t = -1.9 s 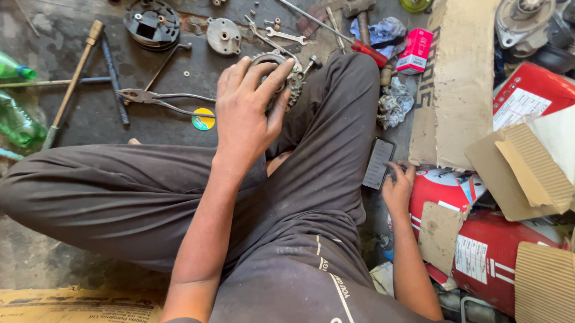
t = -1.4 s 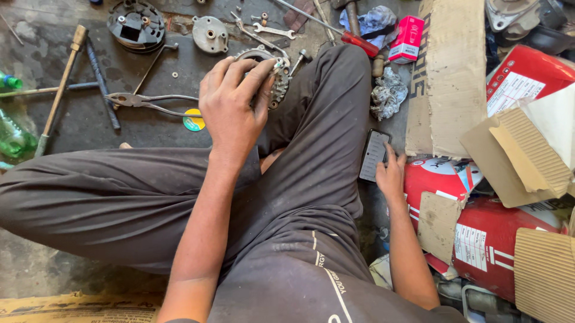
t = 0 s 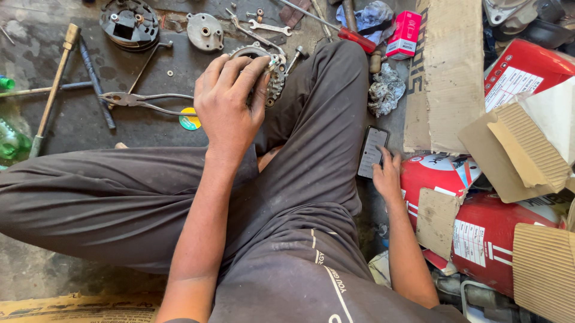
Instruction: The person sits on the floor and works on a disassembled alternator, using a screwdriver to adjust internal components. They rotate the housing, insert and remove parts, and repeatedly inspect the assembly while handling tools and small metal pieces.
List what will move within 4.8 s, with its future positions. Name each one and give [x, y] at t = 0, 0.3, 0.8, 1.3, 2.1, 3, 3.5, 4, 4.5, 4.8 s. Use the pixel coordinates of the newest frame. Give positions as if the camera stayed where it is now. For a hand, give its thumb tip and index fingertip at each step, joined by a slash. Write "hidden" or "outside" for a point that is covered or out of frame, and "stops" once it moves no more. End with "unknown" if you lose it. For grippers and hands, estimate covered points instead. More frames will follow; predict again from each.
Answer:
silver alternator: [259, 74] [259, 75] [263, 86] [263, 86] [256, 79] [257, 84] [254, 82] [255, 82] [255, 82] [260, 85]
left hand: [267, 75]/[264, 56] [267, 77]/[271, 54] [278, 68]/[277, 56] [276, 71]/[278, 57] [246, 98]/[222, 72] [286, 113]/[225, 72] [284, 111]/[231, 72] [286, 114]/[232, 73] [286, 115]/[231, 72] [280, 119]/[234, 63]
right hand: [376, 164]/[381, 144] [376, 163]/[393, 146] [373, 161]/[382, 153] [365, 167]/[381, 153] [320, 66]/[307, 55] [269, 85]/[273, 65] [256, 79]/[258, 67] [257, 81]/[259, 67] [262, 78]/[261, 62] [326, 54]/[332, 57]

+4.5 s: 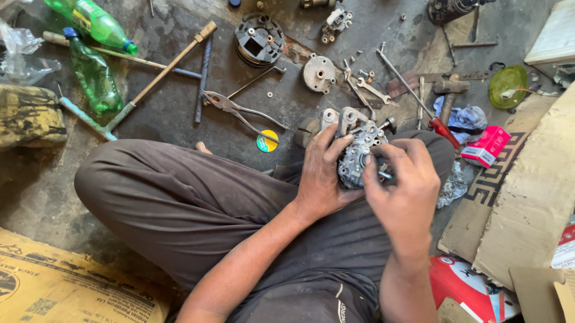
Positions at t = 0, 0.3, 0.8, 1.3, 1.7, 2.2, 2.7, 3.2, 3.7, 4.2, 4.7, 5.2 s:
silver alternator: [361, 153] [362, 155] [361, 152] [357, 150] [356, 150] [356, 148] [335, 128] [336, 202] [344, 253] [367, 195] [427, 120] [408, 159]
left hand: [366, 187]/[346, 137] [361, 189]/[354, 131] [365, 200]/[353, 122] [353, 189]/[352, 115] [355, 192]/[346, 113] [353, 188]/[347, 112] [342, 171]/[322, 105] [310, 224]/[334, 172] [336, 260]/[356, 230] [345, 207]/[370, 168] [366, 145]/[420, 88] [357, 188]/[416, 118]
right hand: [375, 157]/[383, 145] [438, 157]/[441, 161] [392, 176]/[400, 165] [371, 182]/[382, 165] [371, 185]/[381, 166] [373, 182]/[383, 164] [373, 201]/[382, 174] [391, 213]/[396, 195] [367, 235]/[368, 223] [360, 254]/[416, 228] [411, 174]/[373, 176] [366, 217]/[456, 201]

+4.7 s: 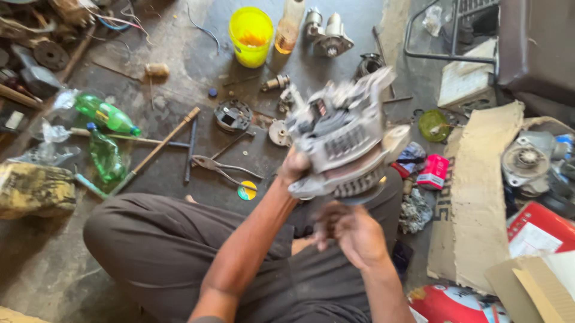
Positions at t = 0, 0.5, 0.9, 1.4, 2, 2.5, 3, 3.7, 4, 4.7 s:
silver alternator: [345, 139] [338, 167] [353, 178] [351, 179] [345, 181] [341, 173] [311, 177] [309, 177] [310, 176] [315, 174]
left hand: [305, 160]/[339, 122] [302, 189]/[338, 139] [313, 203]/[348, 150] [315, 206]/[349, 152] [311, 230]/[332, 133] [342, 214]/[330, 138] [312, 207]/[312, 149] [320, 207]/[296, 151] [318, 206]/[297, 150] [317, 205]/[298, 145]
right hand: [358, 189]/[332, 197] [323, 221]/[384, 193] [358, 236]/[399, 189] [331, 220]/[384, 220] [363, 211]/[351, 200] [376, 196]/[372, 170] [338, 187]/[333, 171] [335, 183]/[328, 175] [336, 183]/[329, 175] [384, 186]/[380, 177]

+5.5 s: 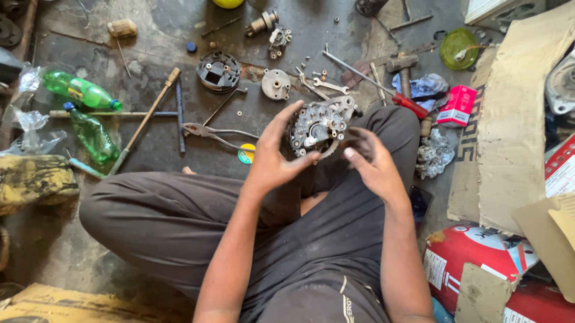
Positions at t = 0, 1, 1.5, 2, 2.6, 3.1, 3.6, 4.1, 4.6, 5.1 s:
left hand: [320, 156]/[300, 103] [318, 146]/[291, 101] [314, 149]/[303, 124] [316, 148]/[305, 131] [315, 149]/[309, 137] [317, 150]/[314, 133] [318, 148]/[319, 136] [321, 147]/[317, 138] [315, 149]/[310, 136] [315, 151]/[308, 132]
right hand: [349, 152]/[349, 131] [345, 128]/[349, 120] [367, 148]/[374, 138] stops

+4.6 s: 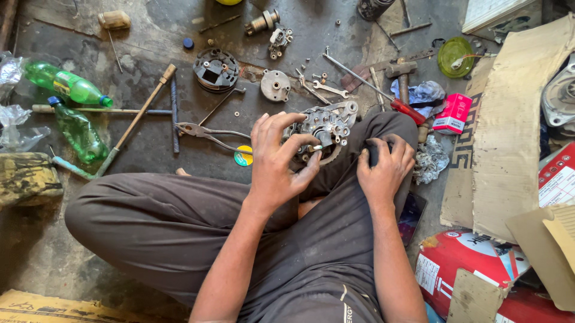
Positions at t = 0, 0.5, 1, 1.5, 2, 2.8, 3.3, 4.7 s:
left hand: [317, 154]/[313, 141] [318, 157]/[311, 137] [318, 177]/[297, 109] [316, 175]/[295, 108] [316, 174]/[295, 109] [316, 174]/[295, 109] [316, 173]/[295, 108] [317, 162]/[303, 107]
right hand: [364, 151]/[370, 142] [364, 152]/[370, 143] [364, 152]/[369, 143] [353, 192]/[359, 179] [413, 254]/[423, 233] [411, 252]/[424, 226] [401, 256]/[414, 232] [317, 153]/[318, 138]

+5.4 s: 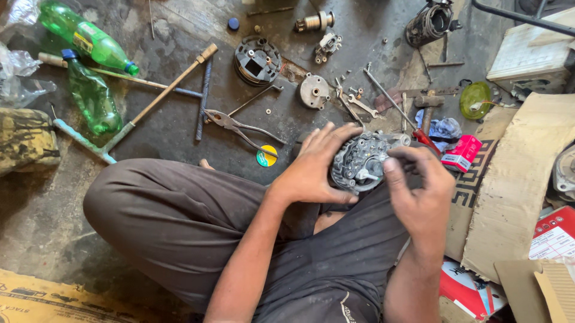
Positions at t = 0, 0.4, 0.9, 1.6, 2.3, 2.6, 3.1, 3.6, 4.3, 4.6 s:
silver alternator: [363, 161] [362, 162] [368, 166] [369, 174] [371, 163] stops
left hand: [353, 196]/[356, 129] [355, 196]/[354, 128] [362, 195]/[347, 143] [371, 207]/[375, 157] [360, 179]/[374, 155] [361, 177]/[374, 155] [363, 175]/[375, 155] [364, 176]/[374, 154] [362, 178]/[374, 155] [369, 181]/[380, 153]
right hand: [386, 160]/[394, 152] [361, 169]/[382, 154] [379, 192]/[388, 186] [411, 194]/[418, 192] [393, 196]/[407, 181] [392, 193]/[408, 181] [393, 193]/[405, 184] [395, 186]/[408, 182] [401, 173]/[413, 158] [394, 178]/[399, 159]

